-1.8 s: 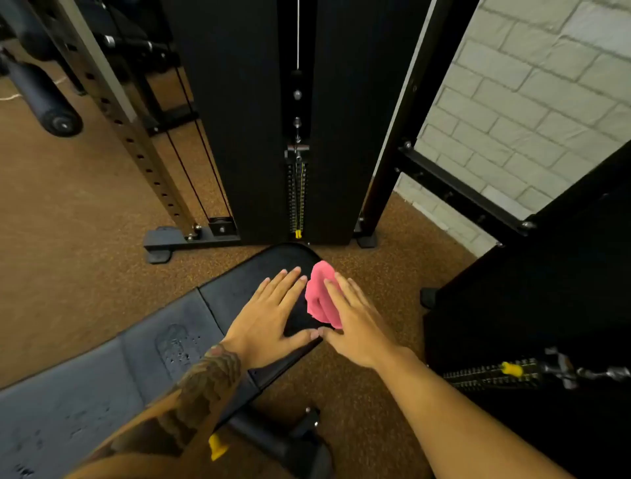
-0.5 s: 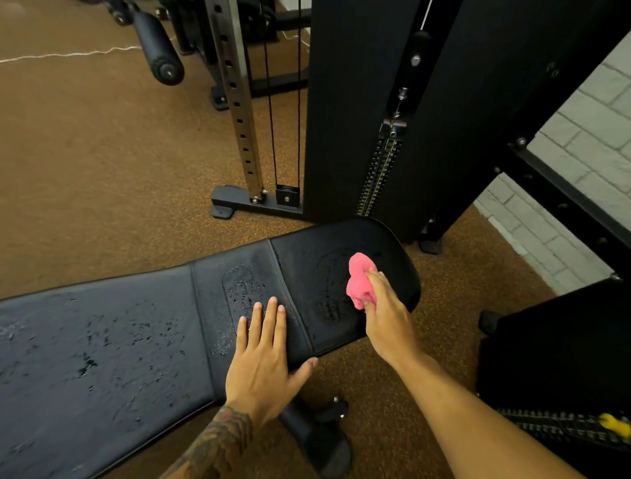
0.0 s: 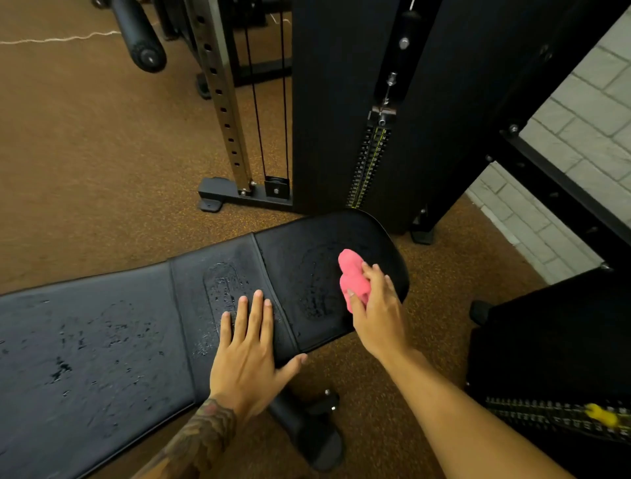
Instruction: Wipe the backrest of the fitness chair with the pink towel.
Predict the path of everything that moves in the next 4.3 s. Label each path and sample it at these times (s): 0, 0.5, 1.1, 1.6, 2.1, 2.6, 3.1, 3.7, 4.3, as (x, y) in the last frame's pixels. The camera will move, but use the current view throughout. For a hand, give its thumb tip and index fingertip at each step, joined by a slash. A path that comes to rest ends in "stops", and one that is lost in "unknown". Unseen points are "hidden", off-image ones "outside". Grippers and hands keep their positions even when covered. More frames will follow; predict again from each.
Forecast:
pink towel: (353, 278) (354, 257) (376, 256) (321, 293) (320, 227) (347, 220) (320, 275) (278, 286) (308, 321)
right hand: (352, 293)/(366, 262) (335, 275)/(347, 247) (368, 274)/(367, 252) (325, 322)/(312, 299) (311, 246)/(309, 225) (343, 236)/(340, 219) (332, 301)/(314, 282) (287, 313)/(273, 283) (318, 351)/(303, 319)

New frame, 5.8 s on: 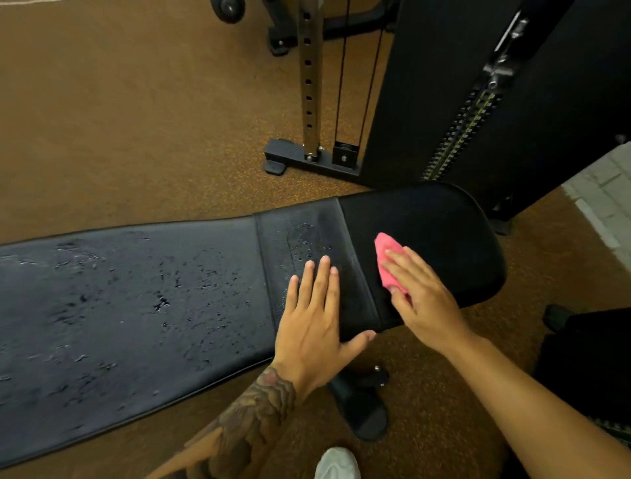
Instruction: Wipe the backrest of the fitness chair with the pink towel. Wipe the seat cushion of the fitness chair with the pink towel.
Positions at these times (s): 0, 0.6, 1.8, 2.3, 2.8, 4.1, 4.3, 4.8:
pink towel: (390, 261) (362, 273) (325, 280) (262, 270) (268, 214) (258, 294) (250, 295) (188, 318)
left hand: (371, 328)/(330, 269) (298, 352)/(253, 302) (297, 353)/(254, 301) (298, 354)/(255, 303) (299, 352)/(254, 303) (275, 358)/(230, 296) (231, 381)/(178, 320) (201, 395)/(156, 334)
right hand: (393, 287)/(384, 255) (367, 284)/(361, 255) (328, 308)/(322, 275) (275, 296)/(257, 267) (269, 235)/(264, 215) (265, 321)/(251, 294) (253, 320)/(244, 287) (187, 339)/(191, 291)

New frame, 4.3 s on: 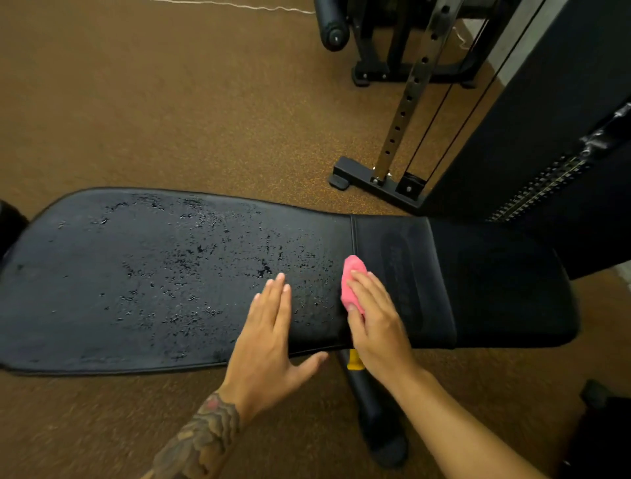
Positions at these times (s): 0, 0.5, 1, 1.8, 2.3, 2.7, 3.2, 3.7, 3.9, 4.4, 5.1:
pink towel: (352, 281) (297, 287) (322, 297) (305, 303) (289, 229) (359, 295) (288, 300) (324, 284) (276, 303) (322, 291) (323, 238)
left hand: (324, 352)/(287, 286) (298, 356)/(268, 293) (336, 318)/(320, 270) (311, 325)/(308, 289) (291, 232)/(283, 209) (368, 308)/(361, 278) (295, 313)/(281, 275) (332, 297)/(318, 263) (279, 311)/(270, 277) (328, 306)/(321, 265) (326, 245)/(320, 219)
right hand: (351, 304)/(347, 274) (296, 304)/(302, 265) (379, 317)/(392, 278) stops

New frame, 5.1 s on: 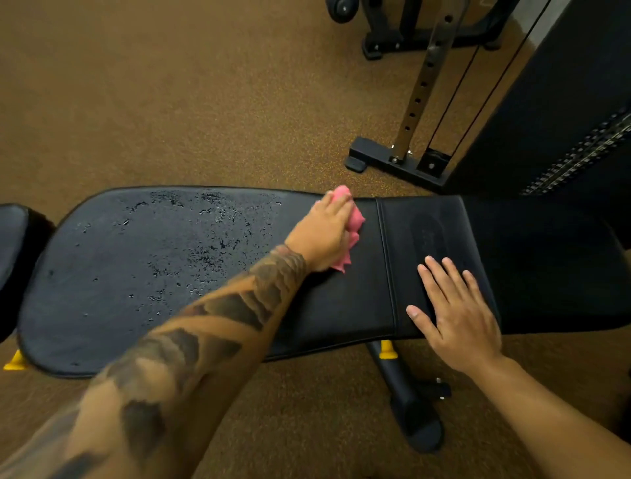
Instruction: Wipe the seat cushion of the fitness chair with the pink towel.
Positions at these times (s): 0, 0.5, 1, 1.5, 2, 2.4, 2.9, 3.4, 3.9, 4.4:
pink towel: (348, 225) (347, 278) (283, 273) (313, 300) (298, 291) (299, 285) (293, 278) (206, 313) (224, 264) (273, 255)
left hand: (352, 233)/(344, 205) (355, 303)/(348, 269) (291, 281)/(277, 251) (315, 321)/(290, 259) (209, 372)/(183, 309) (184, 375)/(161, 306) (178, 377)/(156, 306) stops
right hand: (413, 304)/(424, 267) (412, 302)/(424, 268) (412, 302)/(424, 268) (410, 301)/(420, 266) (270, 330)/(299, 276) (284, 317)/(296, 288) (279, 303)/(295, 275) (206, 351)/(209, 316) (214, 295)/(228, 263) (268, 282)/(281, 260)

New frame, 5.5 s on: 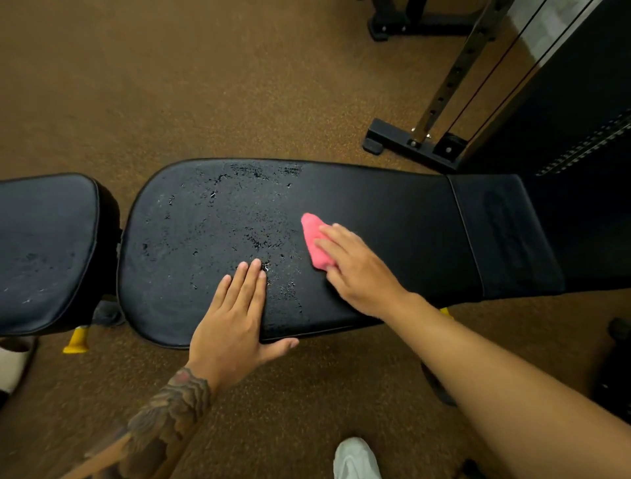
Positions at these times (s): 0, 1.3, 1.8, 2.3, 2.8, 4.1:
pink towel: (317, 240) (339, 280) (302, 303) (287, 299) (312, 183) (267, 252)
left hand: (294, 339)/(257, 278) (293, 340)/(258, 278) (295, 339)/(258, 277) (295, 335)/(258, 277) (294, 340)/(258, 277) (252, 332)/(208, 267)
right hand: (330, 267)/(320, 245) (351, 309)/(341, 276) (318, 334)/(305, 302) (304, 331)/(292, 299) (313, 204)/(316, 183) (276, 280)/(269, 255)

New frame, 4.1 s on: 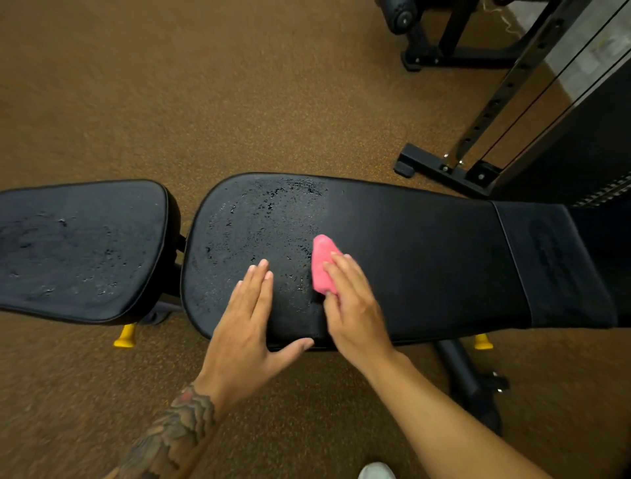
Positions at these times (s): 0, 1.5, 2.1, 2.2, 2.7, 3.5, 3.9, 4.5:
pink towel: (324, 263) (332, 257) (350, 277) (330, 251) (356, 244) (350, 213) (332, 249) (298, 253)
left hand: (309, 339)/(270, 272) (333, 272)/(330, 245) (352, 296)/(351, 269) (330, 264)/(325, 241) (354, 257)/(354, 235) (351, 221)/(347, 200) (334, 261)/(330, 238) (304, 265)/(294, 241)
right hand: (333, 290)/(325, 266) (337, 329)/(358, 288) (329, 341)/(366, 284) stops

